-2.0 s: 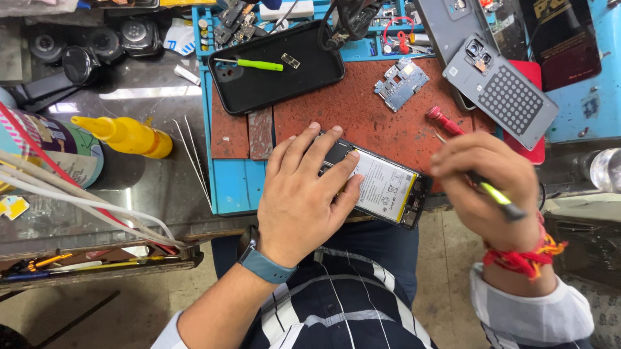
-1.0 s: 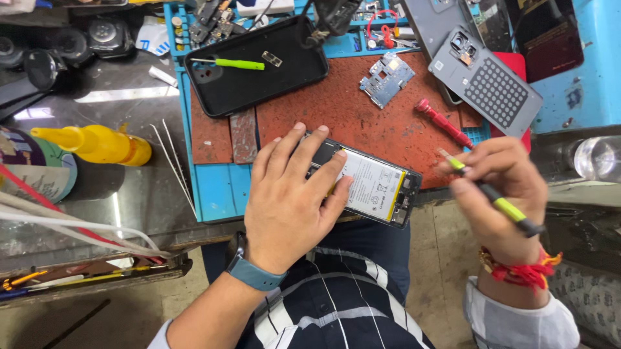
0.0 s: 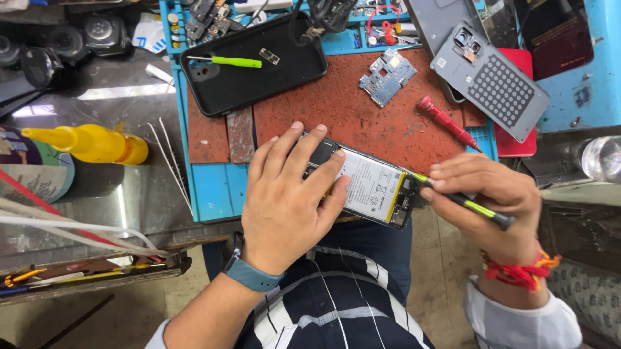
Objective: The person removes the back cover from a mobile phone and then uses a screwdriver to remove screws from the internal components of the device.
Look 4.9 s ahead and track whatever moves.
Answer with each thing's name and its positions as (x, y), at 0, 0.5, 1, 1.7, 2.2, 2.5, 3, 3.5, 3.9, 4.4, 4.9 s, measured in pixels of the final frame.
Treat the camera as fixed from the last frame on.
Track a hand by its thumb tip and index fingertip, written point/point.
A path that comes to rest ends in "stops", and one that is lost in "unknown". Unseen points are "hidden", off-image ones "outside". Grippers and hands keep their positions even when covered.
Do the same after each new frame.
opened phone with exposed battery: (350, 179) (351, 180) (351, 179) (351, 181) (351, 180) (349, 181) (350, 182) (349, 180) (350, 181) (356, 179) (362, 175)
black and green screwdriver: (456, 198) (448, 195) (465, 195) (470, 194) (448, 191) (446, 191) (446, 193) (453, 197) (447, 193) (526, 235) (502, 243)
left hand: (344, 179)/(338, 157) (343, 179)/(338, 157) (343, 177)/(338, 157) (344, 177)/(338, 155) (343, 179)/(340, 156) (342, 180)/(339, 157) (343, 179)/(337, 157) (342, 179)/(337, 156) (342, 180)/(338, 157) (361, 194)/(343, 153) (382, 218)/(381, 153)
right hand: (428, 194)/(437, 183) (421, 195)/(430, 183) (431, 190)/(440, 177) (433, 192)/(444, 178) (420, 194)/(431, 179) (418, 192)/(427, 176) (414, 193)/(421, 176) (426, 196)/(436, 184) (421, 193)/(430, 180) (502, 219)/(516, 221) (464, 220)/(482, 229)

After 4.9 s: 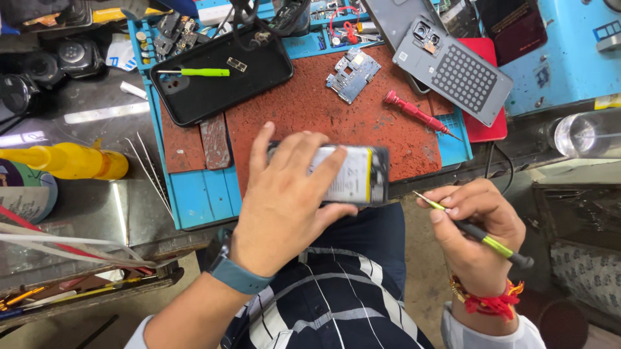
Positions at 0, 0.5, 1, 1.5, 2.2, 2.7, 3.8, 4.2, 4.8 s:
opened phone with exposed battery: (327, 174) (313, 168) (310, 166) (308, 167) stops
black and green screwdriver: (472, 229) (427, 215) (415, 213) (406, 209) (407, 203) (408, 205) (408, 206) (397, 204) (397, 208)
left hand: (351, 214)/(342, 150) (364, 194)/(360, 157) (359, 191)/(358, 157) (358, 191)/(355, 158) (354, 192)/(356, 158) (355, 190)/(354, 158) (351, 193)/(352, 158) stops
right hand: (435, 210)/(451, 217) (395, 193)/(411, 197) (385, 188)/(402, 193) (379, 189)/(392, 192) (379, 181)/(391, 185) (382, 184)/(395, 186) (379, 183)/(394, 185) (374, 187)/(384, 185) (375, 186)/(385, 186)

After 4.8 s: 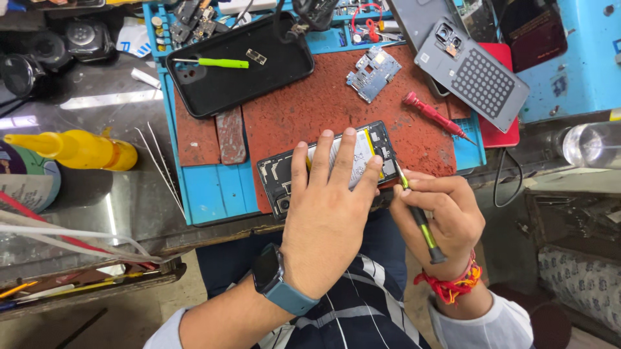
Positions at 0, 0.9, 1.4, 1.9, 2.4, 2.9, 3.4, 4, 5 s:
black and green screwdriver: (416, 210) (413, 199) (416, 192) (426, 193) (418, 185) (415, 191) (411, 179) (420, 164) (460, 144)
left hand: (370, 194)/(375, 155) (364, 197)/(374, 159) (369, 194)/(376, 157) (365, 194)/(374, 158) (364, 196)/(374, 158) (366, 196)/(373, 159) (361, 198)/(372, 159) stops
right hand: (393, 187)/(406, 188) (393, 185)/(405, 186) (395, 176)/(406, 172) (396, 169)/(410, 166) (395, 171)/(405, 168) (392, 170)/(403, 165) (389, 167)/(399, 164) (387, 149)/(399, 133) (431, 110)/(442, 121)

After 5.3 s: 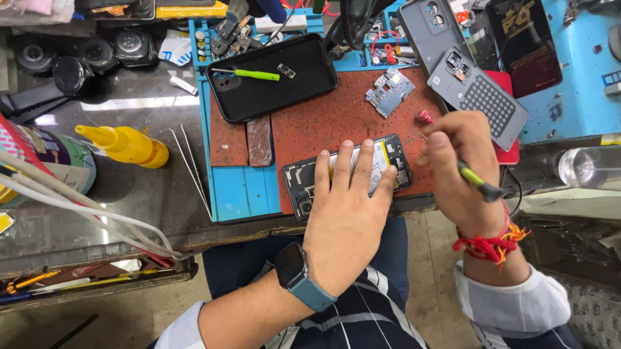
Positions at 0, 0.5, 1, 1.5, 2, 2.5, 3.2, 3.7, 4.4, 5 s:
black and green screwdriver: (466, 172) (443, 180) (431, 175) (435, 182) (432, 178) (434, 183) (435, 181) stops
right hand: (439, 138)/(433, 137) (414, 162)/(430, 163) (407, 161)/(418, 158) (409, 164)/(424, 167) (406, 161)/(419, 161) (410, 166)/(424, 169) (410, 167)/(424, 167) stops

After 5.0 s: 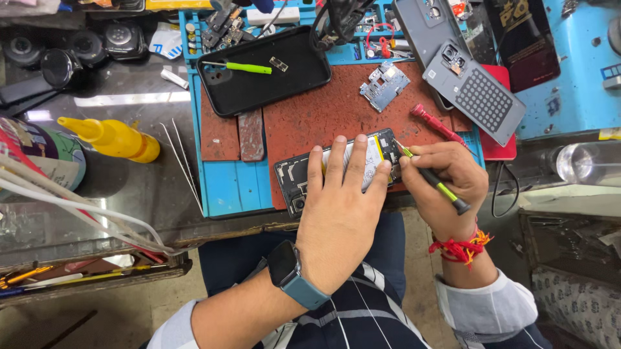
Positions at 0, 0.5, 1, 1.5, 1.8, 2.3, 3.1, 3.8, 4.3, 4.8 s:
black and green screwdriver: (430, 174) (428, 173) (423, 171) (423, 169) (424, 168) (424, 171) (421, 145) (414, 152) (494, 187) (452, 201)
right hand: (404, 160)/(416, 159) (404, 157)/(416, 157) (400, 159)/(411, 155) (399, 159)/(408, 152) (401, 157)/(409, 152) (401, 157)/(410, 155) (394, 133)/(400, 130) (402, 142)/(413, 138) (478, 155)/(465, 160) (421, 183)/(435, 185)

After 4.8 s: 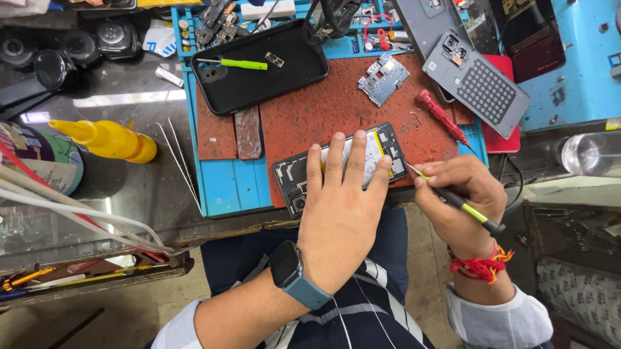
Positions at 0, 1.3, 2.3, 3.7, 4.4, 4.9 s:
black and green screwdriver: (452, 198) (454, 193) (488, 194) (472, 187) (462, 203) (463, 202)
left hand: (373, 195)/(383, 157) (374, 195)/(383, 156) (373, 196)/(384, 158) (373, 197)/(383, 158) (373, 196)/(383, 157) (364, 205)/(376, 159)
right hand: (420, 180)/(435, 181) (418, 176)/(433, 180) (444, 159)/(442, 154) (442, 166)/(447, 169) (425, 182)/(439, 177) (423, 189)/(439, 188)

